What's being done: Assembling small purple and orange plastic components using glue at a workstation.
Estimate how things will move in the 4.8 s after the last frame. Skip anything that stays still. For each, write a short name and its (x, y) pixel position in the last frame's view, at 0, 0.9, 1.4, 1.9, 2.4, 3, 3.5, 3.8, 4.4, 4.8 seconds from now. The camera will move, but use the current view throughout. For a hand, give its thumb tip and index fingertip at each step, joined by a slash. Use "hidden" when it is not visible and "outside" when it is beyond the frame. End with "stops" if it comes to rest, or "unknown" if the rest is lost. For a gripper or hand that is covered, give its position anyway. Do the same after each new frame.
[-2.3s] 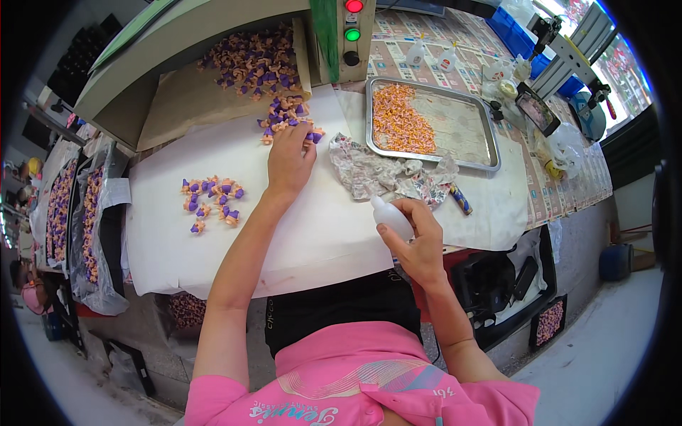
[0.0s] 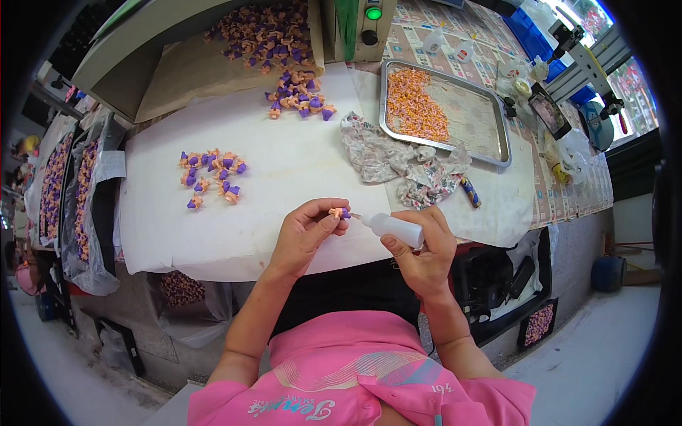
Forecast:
white plastic glue bottle: (396, 229) (401, 232) (404, 206) (398, 188) stops
tiny orange plastic part: hidden hidden hidden hidden hidden (424, 118) (352, 224) (347, 222) (347, 224) hidden
right hand: (382, 238)/(397, 216) (389, 241)/(404, 220) (403, 212)/(420, 203) (409, 184)/(420, 179) (415, 111)/(417, 110) (430, 118)/(430, 119) (358, 223)/(358, 221) (354, 222)/(353, 219) (354, 222)/(355, 221) (349, 227)/(351, 225)

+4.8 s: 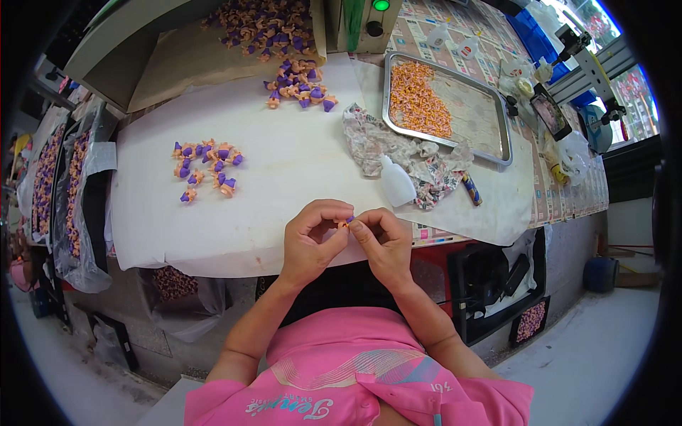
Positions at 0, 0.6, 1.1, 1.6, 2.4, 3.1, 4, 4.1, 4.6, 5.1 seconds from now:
white plastic glue bottle: (396, 182) (396, 182) (396, 182) (399, 181) (413, 203) (401, 226) (402, 228) (405, 227) (395, 175) (397, 176)
purple and peach plastic figure: (344, 222) (342, 223) (271, 205) (255, 192) (231, 171) stops
purple and peach plastic figure: hidden hidden hidden hidden (334, 190) (342, 214) (345, 217) stops
left hand: (344, 229)/(349, 213) (341, 231)/(345, 215) (283, 196)/(286, 186) (260, 133)/(257, 120) (335, 200)/(337, 182) (345, 223)/(342, 207) (348, 224)/(347, 209) stops
right hand: (354, 225)/(356, 223) (355, 224)/(351, 218) (383, 222)/(381, 214) (409, 191)/(419, 176) (420, 214)/(428, 199) (395, 240)/(408, 216) (398, 240)/(410, 219) (401, 238)/(413, 217) (408, 181)/(424, 173) (431, 134)/(434, 123)

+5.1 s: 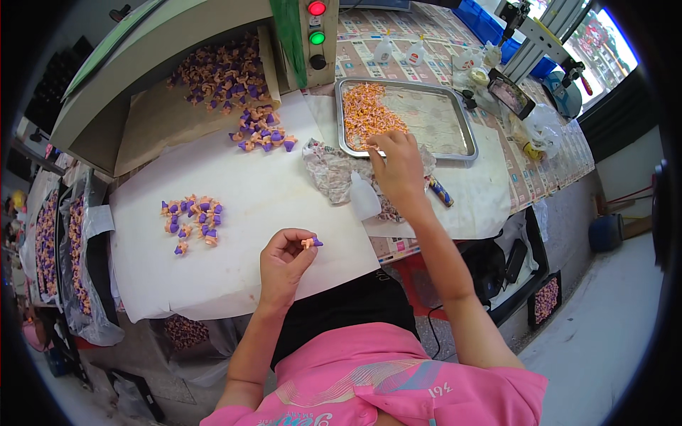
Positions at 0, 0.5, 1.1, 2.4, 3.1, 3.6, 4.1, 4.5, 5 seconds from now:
purple and peach plastic figure: (311, 243) (310, 244) (307, 242) (297, 244) (299, 247) (303, 250) (306, 252) stops
tiny orange plastic part: hidden hidden (369, 129) (304, 247) (306, 247) (310, 251) (311, 255) hidden hidden
left hand: (315, 250)/(311, 236) (313, 251)/(309, 236) (309, 248)/(305, 236) (301, 249)/(298, 237) (302, 249)/(300, 238) (307, 257)/(304, 245) (307, 259)/(306, 246) stops
right hand: (374, 150)/(374, 140) (367, 132)/(367, 129) (371, 133)/(371, 129) (309, 247)/(309, 243) (309, 249)/(309, 244) (314, 252)/(315, 247) (315, 254)/(316, 250) stops

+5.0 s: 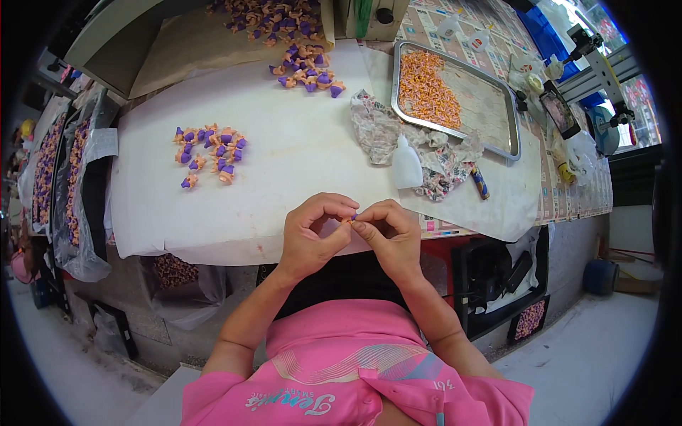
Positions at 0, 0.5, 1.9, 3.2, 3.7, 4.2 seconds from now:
purple and peach plastic figure: (348, 218) (350, 214) (351, 218) (359, 218) (364, 223) (318, 189)
left hand: (346, 227)/(351, 215) (347, 227)/(348, 214) (347, 227)/(350, 216) (354, 218)/(360, 206) (359, 223)/(362, 215) (314, 190)/(318, 183)
right hand: (357, 225)/(361, 219) (354, 224)/(359, 219) (358, 223)/(362, 217) (367, 228)/(368, 210) (371, 231)/(374, 218) (404, 209)/(410, 195)

